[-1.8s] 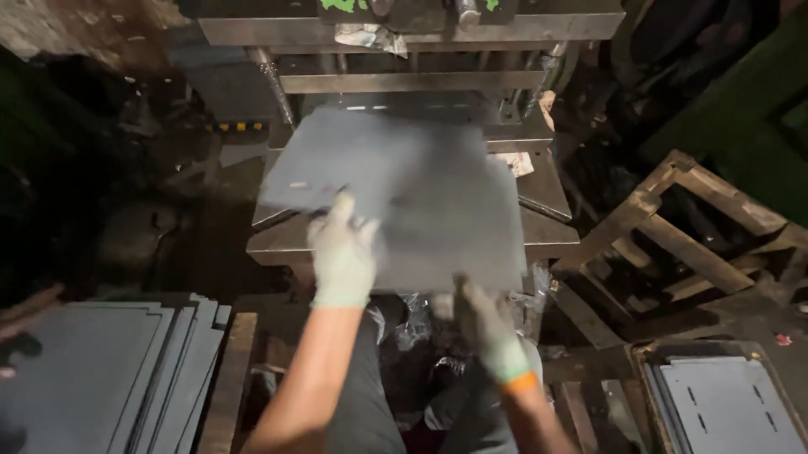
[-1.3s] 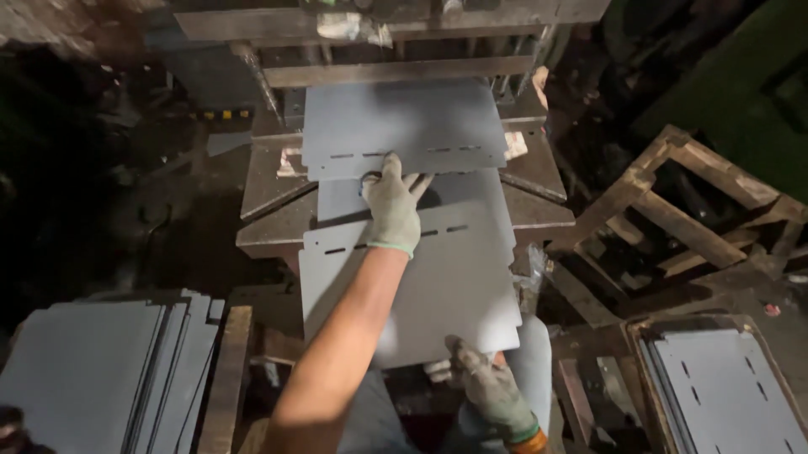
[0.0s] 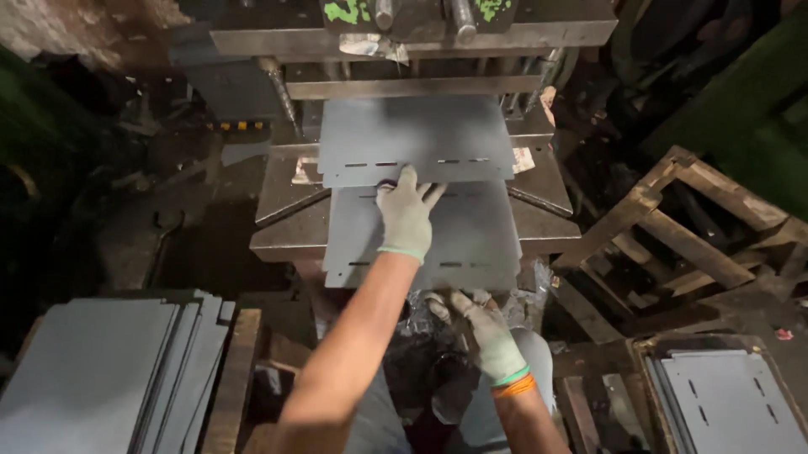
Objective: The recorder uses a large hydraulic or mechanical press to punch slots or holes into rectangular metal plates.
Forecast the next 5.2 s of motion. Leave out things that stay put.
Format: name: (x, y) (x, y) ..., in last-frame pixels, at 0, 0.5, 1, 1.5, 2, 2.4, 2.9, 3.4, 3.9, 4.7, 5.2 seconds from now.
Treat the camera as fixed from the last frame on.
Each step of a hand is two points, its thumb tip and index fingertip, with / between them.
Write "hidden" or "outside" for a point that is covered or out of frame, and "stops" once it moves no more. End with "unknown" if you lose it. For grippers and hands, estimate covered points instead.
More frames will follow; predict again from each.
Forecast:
gray rectangular metal plate: (414, 139) (420, 132) (422, 148) (425, 143) (514, 242) (440, 242) (450, 229) stops
gray rectangular metal plate: (82, 378) (82, 378) (82, 378) (103, 433) (351, 231) (430, 150) (437, 156) (421, 166) (450, 257) (452, 324) (447, 340)
gray rectangular metal plate: hidden hidden hidden (64, 408) (64, 408) (64, 408) (64, 408) (64, 408) (52, 303) (431, 150) (433, 159)
left hand: (405, 162)/(403, 164) (416, 164)/(411, 172) (358, 243)/(352, 263) (166, 419)/(146, 399) (305, 284)/(302, 307) (405, 177)/(409, 179) (408, 179)/(407, 176) (170, 361)/(108, 380) (21, 413)/(44, 396) (413, 175)/(415, 186) (434, 220)/(434, 227)
right hand: (459, 291)/(446, 279) (464, 272)/(439, 280) (454, 185)/(444, 177) (448, 175)/(442, 172) (451, 303)/(449, 282) (465, 300)/(449, 290) (461, 298)/(455, 299) (451, 180)/(439, 175) (474, 326)/(485, 295) (490, 405)/(478, 379) (510, 405)/(491, 380)

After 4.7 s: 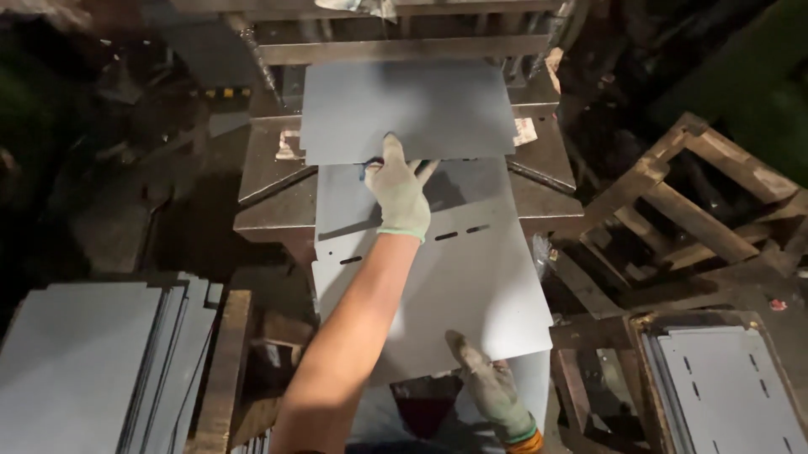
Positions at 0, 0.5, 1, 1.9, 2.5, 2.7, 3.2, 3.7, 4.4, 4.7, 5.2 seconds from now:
gray rectangular metal plate: (436, 293) (429, 308) (340, 195) (409, 125) (408, 111) (404, 115) (485, 174) (422, 210) (422, 210) (422, 210) hidden
gray rectangular metal plate: (408, 113) (407, 121) (422, 106) (413, 290) (389, 290) (317, 248) (337, 182) (401, 115) (411, 128) (434, 129) (426, 198)
gray rectangular metal plate: (69, 368) (69, 368) (69, 368) (69, 368) (69, 368) (69, 368) (69, 368) (69, 368) (69, 368) (69, 368) outside
left hand: (389, 140)/(393, 152) (410, 185)/(411, 193) (271, 219)/(278, 240) (388, 141)/(383, 153) (348, 243)/(353, 237) (265, 248)/(281, 242) (274, 212)/(285, 229) (381, 144)/(380, 146) (389, 150)/(395, 154) (218, 272)/(212, 289) (109, 390)/(85, 364)
right hand: (474, 371)/(463, 346) (494, 369)/(476, 347) (443, 200)/(438, 193) (464, 355)/(451, 338) (477, 300)/(458, 281) (479, 198)/(485, 180) (479, 184)/(503, 166) (409, 261)/(412, 222) (459, 198)/(453, 192) (453, 158)/(443, 155) (460, 252)/(454, 238)

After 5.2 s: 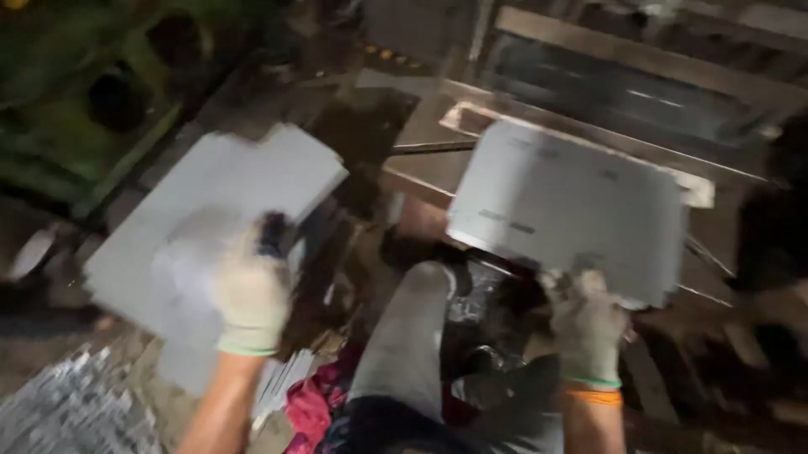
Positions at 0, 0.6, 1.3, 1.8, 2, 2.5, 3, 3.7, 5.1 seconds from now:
gray rectangular metal plate: (568, 212) (554, 243) (558, 219) stops
gray rectangular metal plate: (240, 233) (764, 119) (700, 117) (642, 144) (616, 133) (632, 159) (683, 256) (632, 279) (756, 131)
gray rectangular metal plate: hidden (244, 224) (244, 224) (244, 224) (216, 261) (234, 235) (483, 161) (635, 128) (550, 279)
left hand: (274, 249)/(267, 220) (544, 159)/(529, 176) (599, 137)/(584, 152) (384, 200)/(357, 211) (322, 263)/(262, 237) (293, 262)/(282, 242) (435, 187)/(427, 233) (606, 138)/(594, 154) (615, 153)/(600, 161)
right hand: (605, 275)/(603, 260) (540, 301)/(539, 287) (573, 277)/(543, 277) (670, 170)/(638, 160) (643, 169)/(629, 165) (640, 210)/(629, 201) (613, 318)/(605, 295) (589, 350)/(580, 329) (574, 366)/(562, 342)

